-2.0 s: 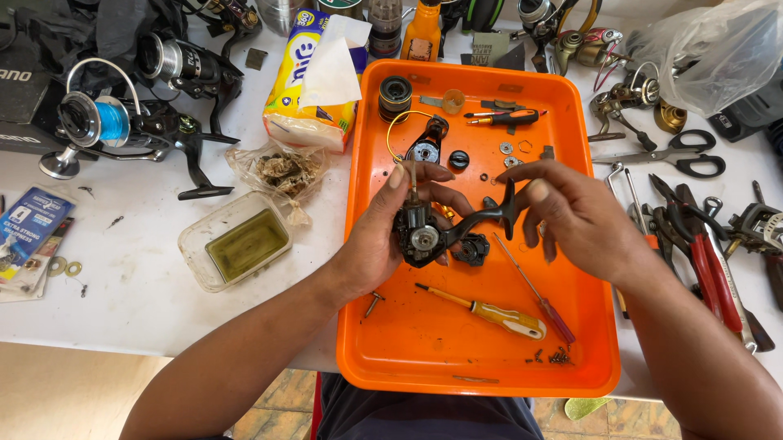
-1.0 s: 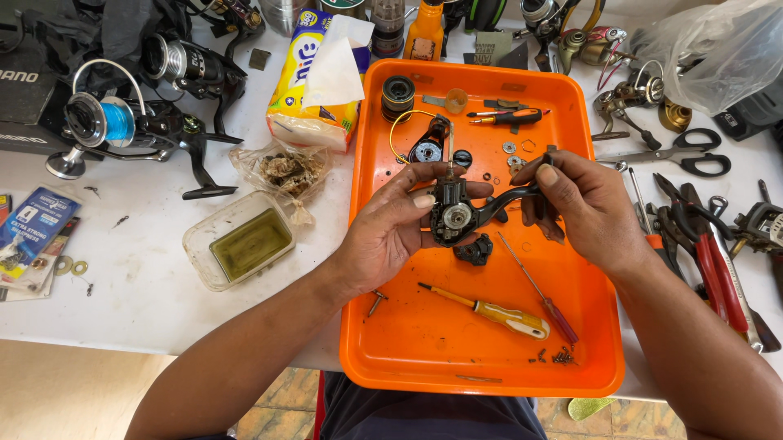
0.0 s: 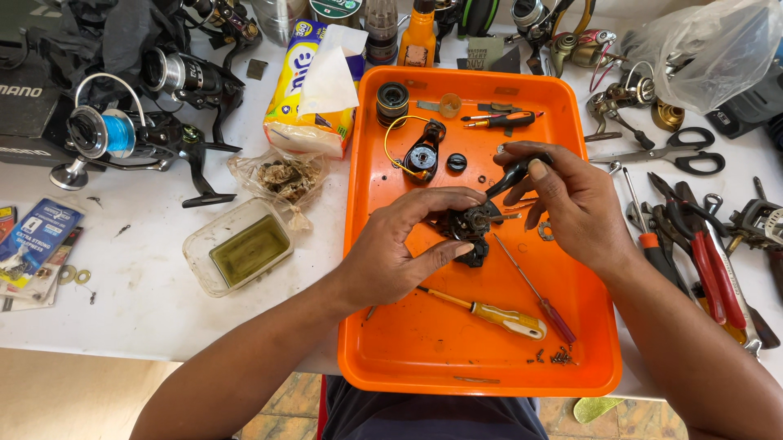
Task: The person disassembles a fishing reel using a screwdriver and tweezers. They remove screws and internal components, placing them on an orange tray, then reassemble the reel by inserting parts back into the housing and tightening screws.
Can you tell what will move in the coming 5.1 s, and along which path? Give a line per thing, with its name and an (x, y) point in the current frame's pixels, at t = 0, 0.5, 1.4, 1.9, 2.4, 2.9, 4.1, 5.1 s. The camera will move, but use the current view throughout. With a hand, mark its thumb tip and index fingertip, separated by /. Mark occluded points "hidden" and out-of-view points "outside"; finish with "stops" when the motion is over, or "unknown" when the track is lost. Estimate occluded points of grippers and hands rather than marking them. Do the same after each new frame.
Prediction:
black fishing reel body: (470, 220) (462, 213) (434, 198) (447, 214) (445, 205) (445, 214) (432, 197) (385, 194)
metal reel shaft with pinion assembly: (499, 219) (465, 192) (410, 148) (426, 163) (437, 169) (430, 158) (389, 150) (353, 140)
left hand: (467, 244)/(473, 204) (454, 236)/(456, 196) (419, 184)/(410, 167) (433, 190)/(430, 180) (444, 203)/(439, 169) (432, 187)/(431, 174) (410, 176)/(404, 166) (361, 162)/(412, 156)
right hand: (531, 164)/(507, 153) (540, 169)/(515, 158) (545, 162)/(521, 168) (529, 176)/(524, 186) (530, 181)/(520, 183) (524, 186)/(516, 198) (475, 232)/(470, 230) (558, 188)/(553, 178)

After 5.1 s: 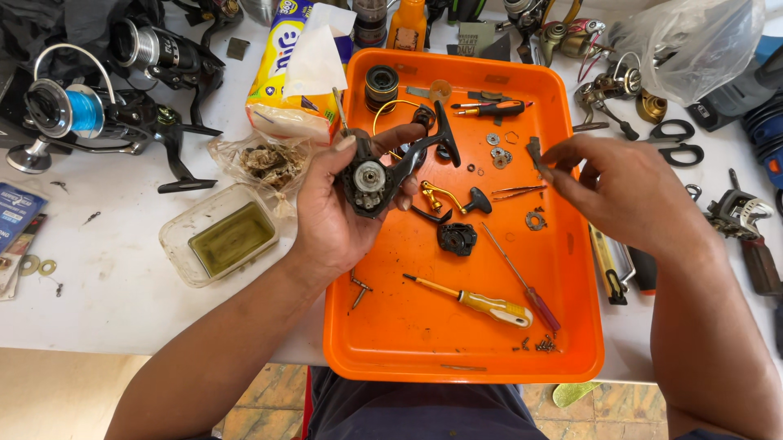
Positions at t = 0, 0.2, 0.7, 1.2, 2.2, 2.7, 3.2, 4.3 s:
black fishing reel body: (377, 180) (374, 175) (362, 182) (366, 185) (361, 181) (358, 184) (381, 183) (382, 185)
yellow screwdriver: (478, 303) (478, 303) (483, 262) (479, 237) (461, 249) (449, 250) (469, 235) (468, 232)
metal reel shaft with pinion assembly: (344, 122) (332, 117) (316, 137) (316, 139) (342, 170) (344, 172) (353, 143) (351, 141)
left hand: (352, 145)/(405, 140) (351, 147)/(359, 144) (342, 167)/(383, 145) (344, 165)/(374, 175) (382, 185)/(378, 193) (380, 185)/(374, 191) (385, 162)/(384, 168) (378, 161)/(386, 169)
right hand: (549, 176)/(545, 166) (501, 273)/(507, 260) (499, 280)/(490, 257) (492, 253)/(480, 219) (468, 269)/(453, 229) (446, 268)/(440, 227) (489, 255)/(478, 204) (492, 246)/(489, 201)

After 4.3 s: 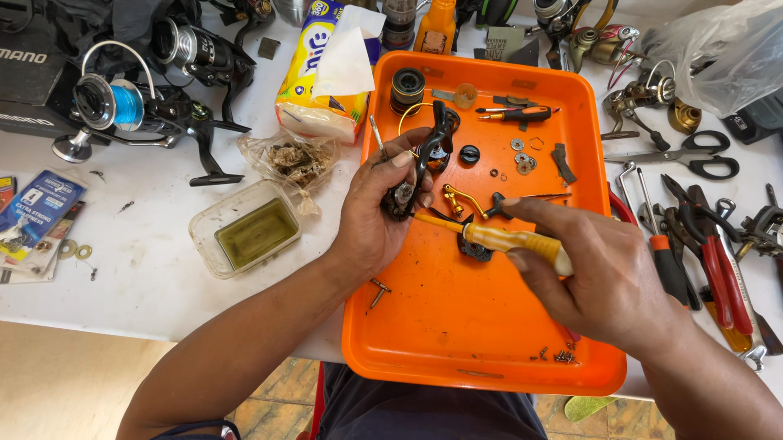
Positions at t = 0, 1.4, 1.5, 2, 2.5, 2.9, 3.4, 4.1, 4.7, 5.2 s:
yellow screwdriver: (494, 237) (501, 238) (501, 239) (500, 241) (499, 249) (500, 245) (499, 249) (498, 249) (495, 258) (495, 251)
left hand: (407, 162)/(414, 170) (410, 165)/(415, 179) (410, 163)/(432, 141) (413, 166)/(434, 139) (413, 166)/(433, 138) (414, 167)/(434, 138) (413, 168)/(435, 137) (413, 170)/(421, 166) (412, 168)/(417, 175) (411, 168)/(434, 140)
right hand: (518, 252)/(518, 206) (506, 263)/(529, 204) (528, 260)/(526, 198) (520, 255)/(528, 198) (513, 266)/(529, 214) (523, 260)/(537, 200) (513, 263)/(524, 216) (501, 272)/(527, 206) (514, 277)/(520, 223) (523, 267)/(519, 218)

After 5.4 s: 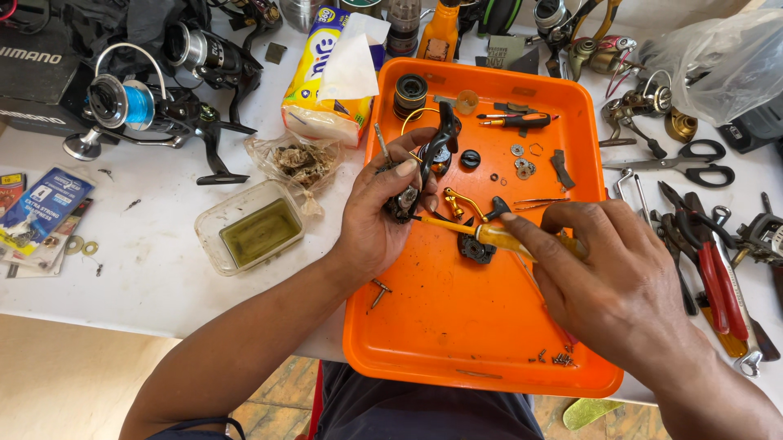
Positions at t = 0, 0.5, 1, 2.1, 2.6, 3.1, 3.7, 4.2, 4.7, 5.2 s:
black fishing reel body: (409, 192) (393, 185) (426, 195) (435, 211) (436, 213) (361, 157) (384, 181) (447, 265) stops
yellow screwdriver: (499, 236) (485, 277) (475, 299) stops
metal reel shaft with pinion assembly: (383, 147) (366, 141) (428, 167) (441, 175) (440, 175) (318, 104) (348, 119) (468, 209) (480, 209) (471, 206)
left hand: (412, 168)/(423, 163) (395, 158)/(391, 165) (437, 189)/(449, 198) (449, 199)/(456, 200) (446, 198)/(458, 202) (334, 121)/(363, 140) (362, 129)/(390, 156) (449, 206)/(472, 259) (476, 217)/(472, 269) (478, 220)/(504, 245)
right hand: (535, 238)/(510, 215) (501, 300)/(506, 280) (449, 248)/(449, 233) (449, 242)/(446, 238) (457, 240)/(458, 244) (402, 237)/(408, 237) (422, 237)/(429, 226) (495, 195)/(487, 187) (490, 186)/(489, 199) (486, 175)/(487, 195)

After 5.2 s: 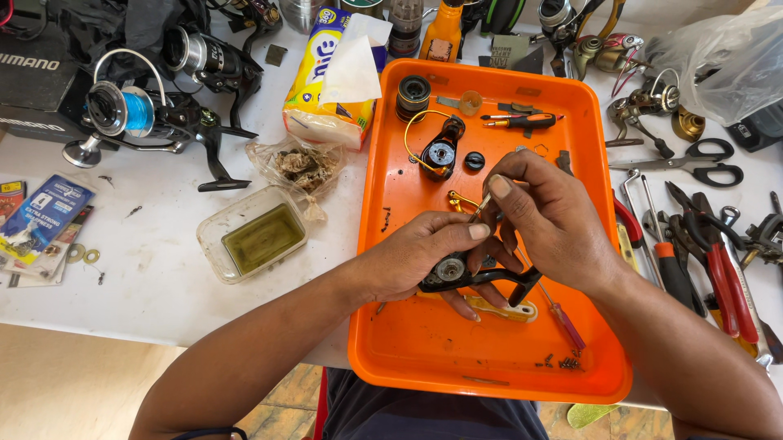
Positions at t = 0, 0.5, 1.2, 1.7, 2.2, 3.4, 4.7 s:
black fishing reel body: (455, 269) (462, 259) (484, 231) (478, 230) (483, 239) (482, 253) (482, 258)
metal reel shaft with pinion assembly: (480, 211) (485, 202) (509, 186) (508, 181) (525, 175) (575, 209) (584, 215)
left hand: (487, 227)/(513, 251) (482, 226)/(493, 232) (462, 241)/(489, 204) (452, 232)/(486, 217) (476, 240)/(484, 227) (475, 273)/(499, 240) (479, 291)/(500, 271)
right hand: (495, 180)/(496, 201) (508, 165)/(504, 183) (540, 145)/(546, 167) (538, 145)/(543, 164) (574, 123)/(567, 145) (658, 170)/(648, 171) (656, 153)/(641, 168)

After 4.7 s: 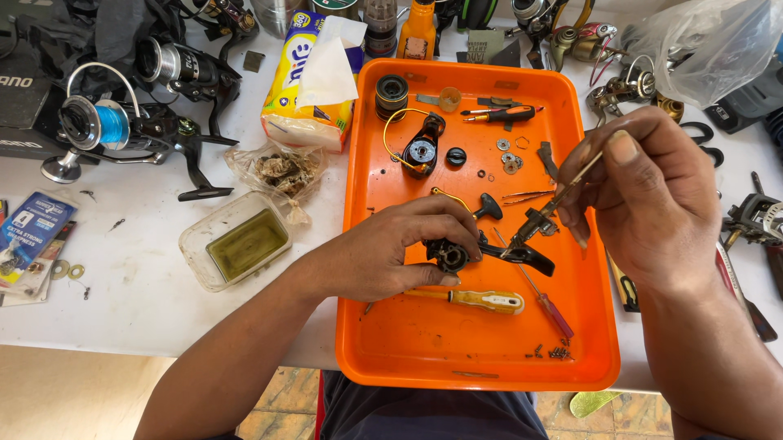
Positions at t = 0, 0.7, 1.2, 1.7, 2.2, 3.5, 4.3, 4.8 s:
black fishing reel body: (458, 252) (458, 252) (458, 250) (463, 252) (459, 251) (459, 244) (430, 236) (432, 251)
metal reel shaft with pinion assembly: (553, 204) (565, 214) (567, 211) (565, 211) (563, 211) (550, 213) (526, 208) (504, 214)
left hand: (456, 284)/(475, 264) (452, 278)/(485, 278) (465, 274)/(486, 267) (470, 282)/(491, 254) (473, 283)/(493, 240) (475, 281)/(489, 247) (445, 234)/(444, 216) (434, 241)/(428, 217)
right hand: (617, 139)/(606, 154) (639, 147)/(620, 161) (640, 145)/(623, 155) (635, 145)/(614, 160) (635, 144)/(617, 157) (611, 148)/(593, 165) (575, 144)/(576, 165) (536, 162)/(541, 183)

